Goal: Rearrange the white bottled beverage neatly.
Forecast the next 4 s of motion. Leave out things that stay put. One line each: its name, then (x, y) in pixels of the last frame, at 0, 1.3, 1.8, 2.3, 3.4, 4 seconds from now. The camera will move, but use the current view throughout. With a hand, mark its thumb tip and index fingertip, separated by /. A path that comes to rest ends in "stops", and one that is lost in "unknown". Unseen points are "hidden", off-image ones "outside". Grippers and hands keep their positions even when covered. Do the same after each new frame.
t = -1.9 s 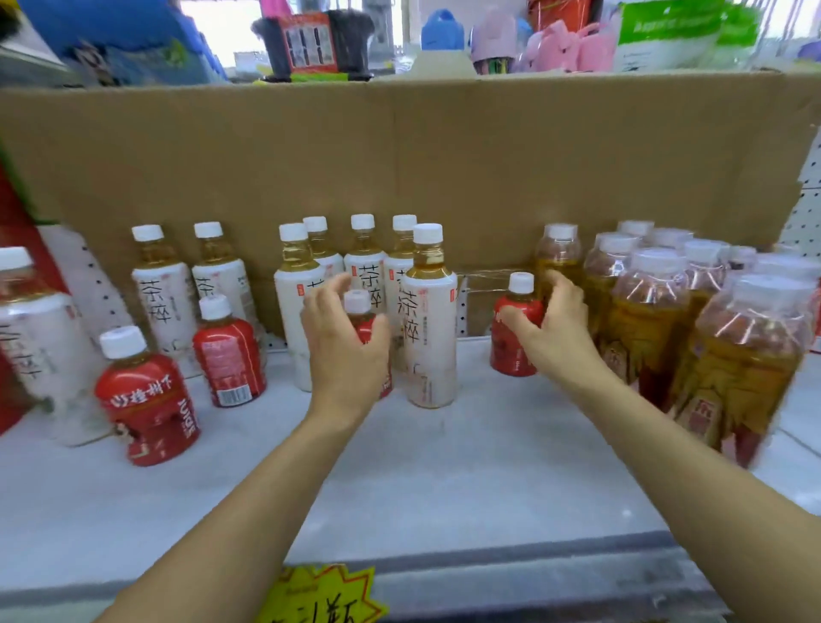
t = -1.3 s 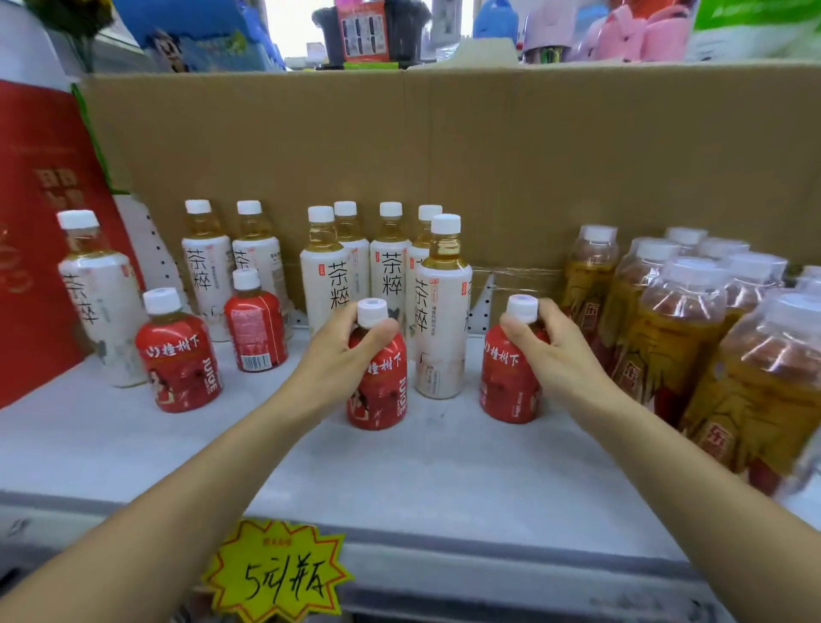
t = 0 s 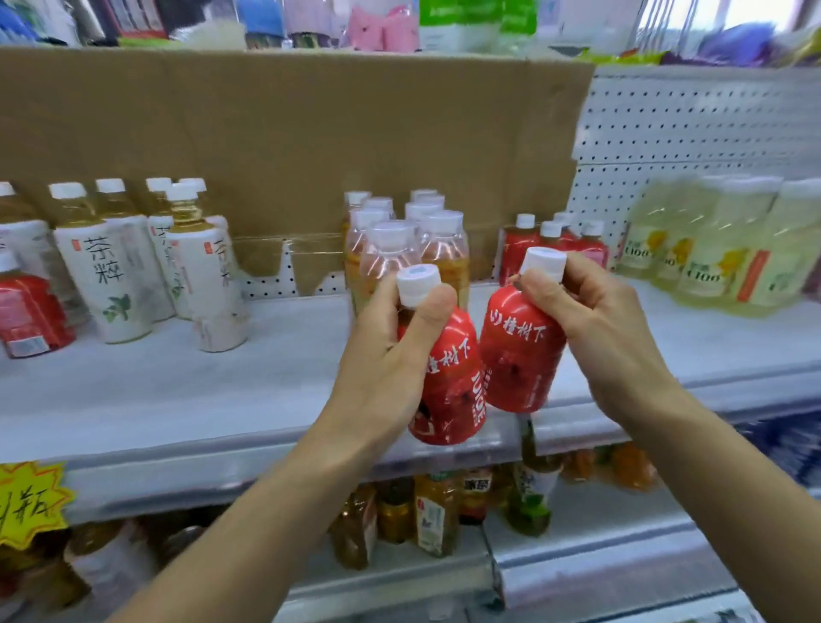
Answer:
small red juice bottle: (440, 362) (553, 290) (553, 290) hidden hidden hidden
small red juice bottle: (523, 337) (596, 287) (596, 287) hidden hidden hidden
small red juice bottle: (26, 308) (26, 308) (26, 308) (26, 308) (27, 318) (18, 357)
left hand: (449, 287)/(453, 278) (589, 348)/(562, 310) (227, 467)/(243, 452) outside outside outside
right hand: (524, 271)/(516, 277) (587, 341)/(578, 316) (313, 441)/(303, 429) (44, 418)/(32, 416) outside outside

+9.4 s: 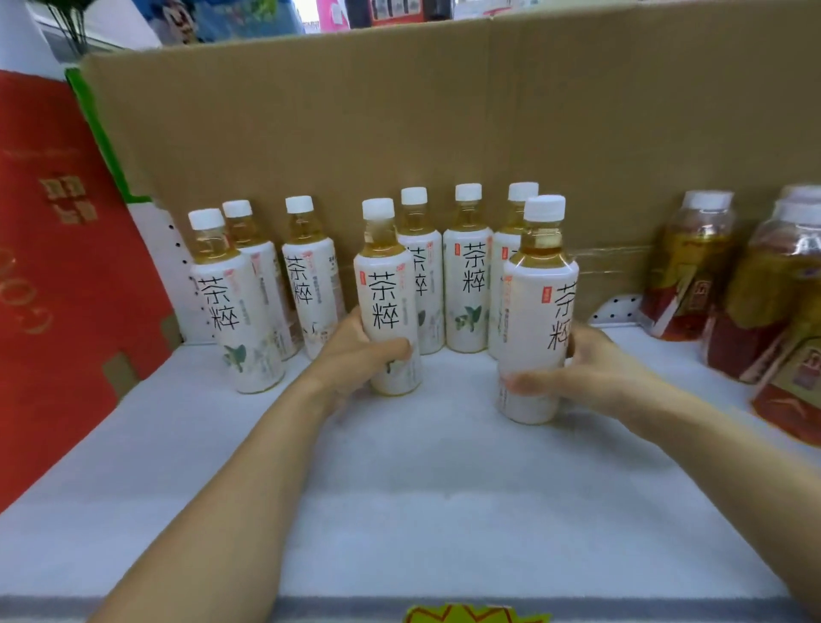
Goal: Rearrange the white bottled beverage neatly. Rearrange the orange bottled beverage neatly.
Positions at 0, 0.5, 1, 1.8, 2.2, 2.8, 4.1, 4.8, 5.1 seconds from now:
white-label tea bottle: (387, 304) (375, 302) (400, 302) (423, 302) (416, 289) stops
white-label tea bottle: (536, 321) (503, 299) (498, 299) (482, 299) (473, 275) stops
white-label tea bottle: (513, 263) (513, 263) (513, 263) (513, 263) (531, 275) (561, 303) (503, 339) (494, 331) (494, 331)
white-label tea bottle: (313, 283) (313, 283) (313, 283) (313, 283) (313, 283) (333, 318) (413, 340) (397, 320) (397, 320)
white-label tea bottle: (235, 312) (235, 312) (235, 312) (235, 312) (235, 312) (235, 312) (235, 312) (224, 315) (161, 323)
left hand: (410, 351)/(403, 309) (401, 345)/(387, 302) (439, 364)/(401, 303) (433, 304)/(416, 302) (320, 257)/(271, 233) (338, 224)/(327, 225) (442, 401)/(397, 331) (267, 344)/(227, 323) (210, 343)/(188, 325)
right hand: (505, 386)/(517, 332) (457, 348)/(500, 303) (470, 359)/(501, 312) (515, 283)/(525, 287) (505, 296)/(534, 261) (523, 329)/(550, 288) (473, 389)/(518, 329) (238, 352)/(258, 321) (228, 337)/(281, 303)

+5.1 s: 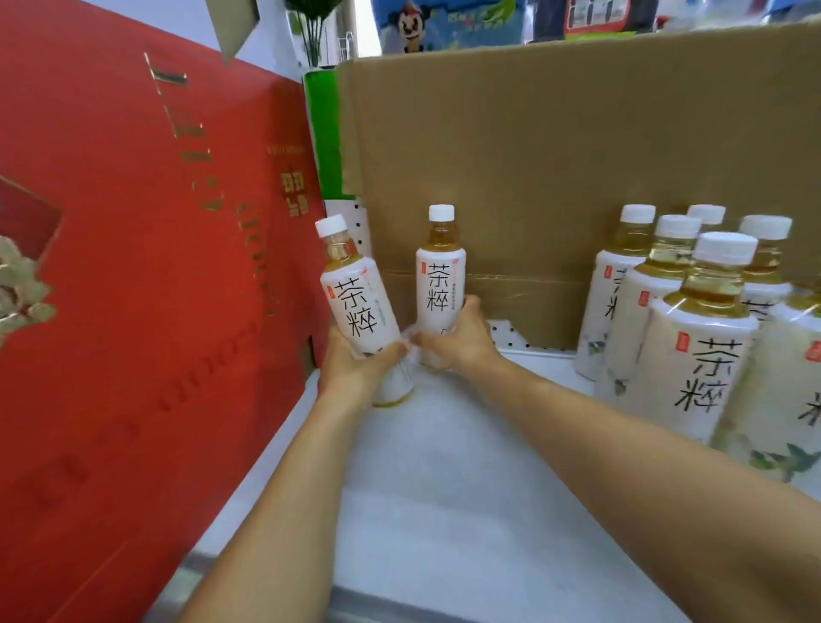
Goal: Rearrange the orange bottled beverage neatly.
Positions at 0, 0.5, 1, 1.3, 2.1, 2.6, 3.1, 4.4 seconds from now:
white-label tea bottle: (364, 317) (394, 318) (564, 423) (745, 450) (776, 446) (780, 460) stops
white-label tea bottle: (440, 290) (471, 317) (720, 467) outside outside outside stops
left hand: (415, 344)/(373, 321) (439, 363)/(391, 323) (630, 509)/(550, 406) outside/(708, 434) outside/(705, 441) outside/(818, 519) outside outside
right hand: (408, 337)/(453, 309) (430, 362)/(474, 328) (652, 557)/(667, 452) outside outside outside outside outside

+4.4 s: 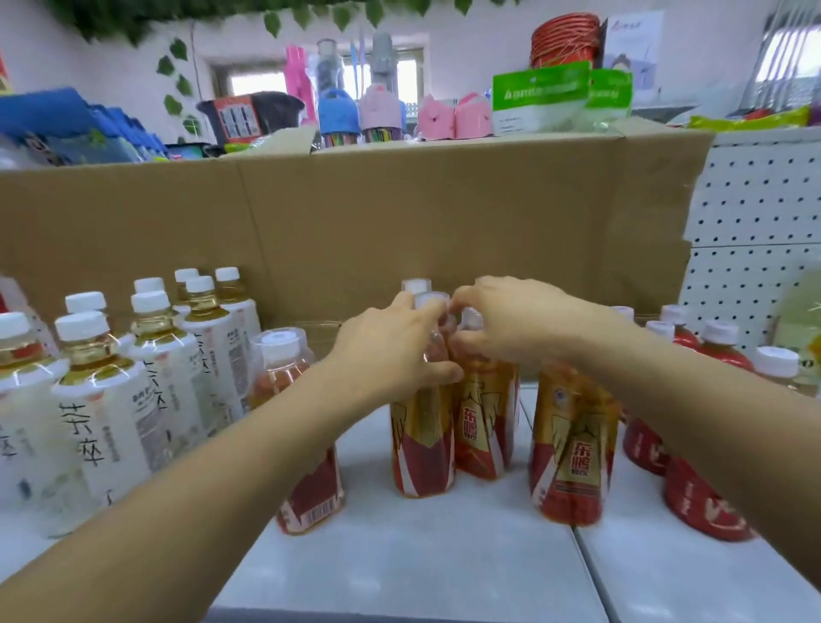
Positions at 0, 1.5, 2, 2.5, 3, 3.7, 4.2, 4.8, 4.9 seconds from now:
orange energy drink bottle: (422, 411) (366, 410) (366, 410) (366, 410) (366, 410) (366, 410) (366, 410) (393, 399) (398, 397)
orange energy drink bottle: (486, 398) (521, 395) (521, 395) (521, 395) (521, 395) (521, 395) (521, 395) (499, 394) (490, 397)
orange energy drink bottle: hidden (386, 348) (386, 346) (395, 358) (412, 364) (414, 367) (414, 366) (413, 303) (413, 303)
orange energy drink bottle: hidden (486, 361) (486, 361) (485, 362) (469, 365) (464, 365) (466, 366) (464, 305) (464, 305)
orange energy drink bottle: hidden (466, 339) (455, 338) (460, 291) stops
left hand: (467, 364)/(444, 321) (393, 324)/(404, 309) (396, 323)/(403, 304) (406, 324)/(405, 298) (426, 323)/(420, 301) (431, 321)/(422, 296) (430, 323)/(426, 283) (392, 371)/(425, 336) (395, 368)/(431, 333)
right hand: (451, 336)/(448, 315) (471, 292)/(468, 284) (474, 295)/(442, 284) (487, 314)/(477, 298) (471, 315)/(453, 292) (438, 311)/(480, 295) (449, 320)/(469, 291) (485, 368)/(472, 320) (476, 365)/(463, 315)

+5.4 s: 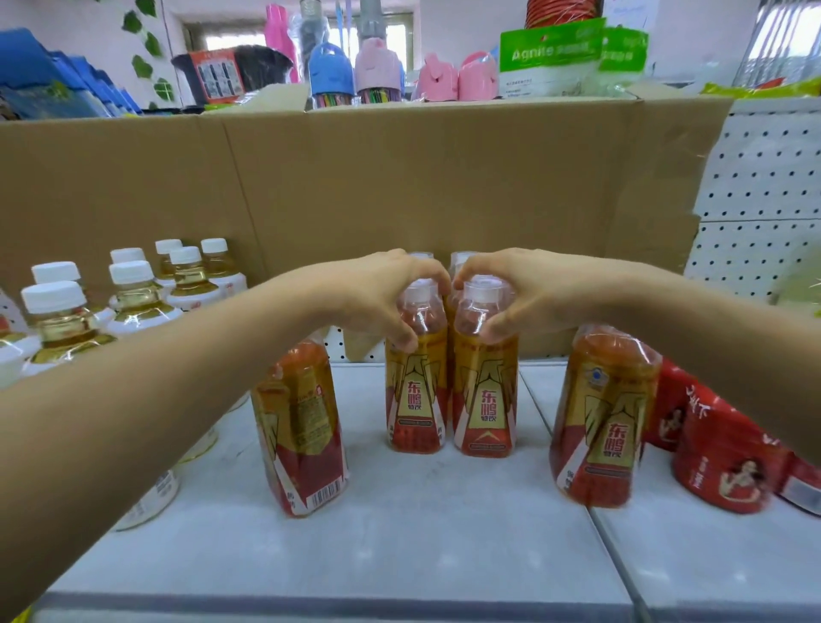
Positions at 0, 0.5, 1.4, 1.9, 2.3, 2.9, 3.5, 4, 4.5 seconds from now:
small red juice bottle: hidden hidden (671, 381) (671, 381) (671, 381) (671, 381) (671, 381) (669, 395) (623, 394)
small red juice bottle: hidden hidden (792, 373) (792, 373) (792, 373) (792, 373) (792, 373) (763, 396) (794, 391)
small red juice bottle: (729, 450) (729, 450) (729, 450) (729, 450) (729, 450) (729, 450) (698, 449) (624, 451) (624, 451)
small red juice bottle: hidden hidden (652, 341) (652, 341) (652, 341) (652, 341) (652, 341) (652, 341) (649, 359)
small red juice bottle: hidden hidden (728, 327) (728, 327) (728, 327) (728, 327) (728, 327) (728, 343) (727, 359)
orange energy drink bottle: (299, 421) (299, 421) (422, 402) (403, 399) (409, 399) (407, 391) stops
orange energy drink bottle: (603, 414) (603, 414) (513, 412) (502, 406) (501, 404) (498, 393) stops
orange energy drink bottle: (417, 369) (415, 303) stops
orange energy drink bottle: (485, 369) (482, 305) stops
left hand: (422, 345)/(455, 290) (383, 290)/(361, 224) (442, 540)/(424, 429) (455, 514)/(399, 432) (457, 506)/(397, 422) (627, 584)/(612, 512) (752, 396)/(740, 353) (718, 348)/(694, 335) (693, 309)/(670, 293)
right hand: (474, 337)/(449, 281) (519, 303)/(524, 255) (481, 514)/(516, 429) (465, 497)/(508, 426) (462, 495)/(507, 439) (726, 494)/(715, 465) outside (759, 347)/(743, 344) (733, 310)/(712, 291)

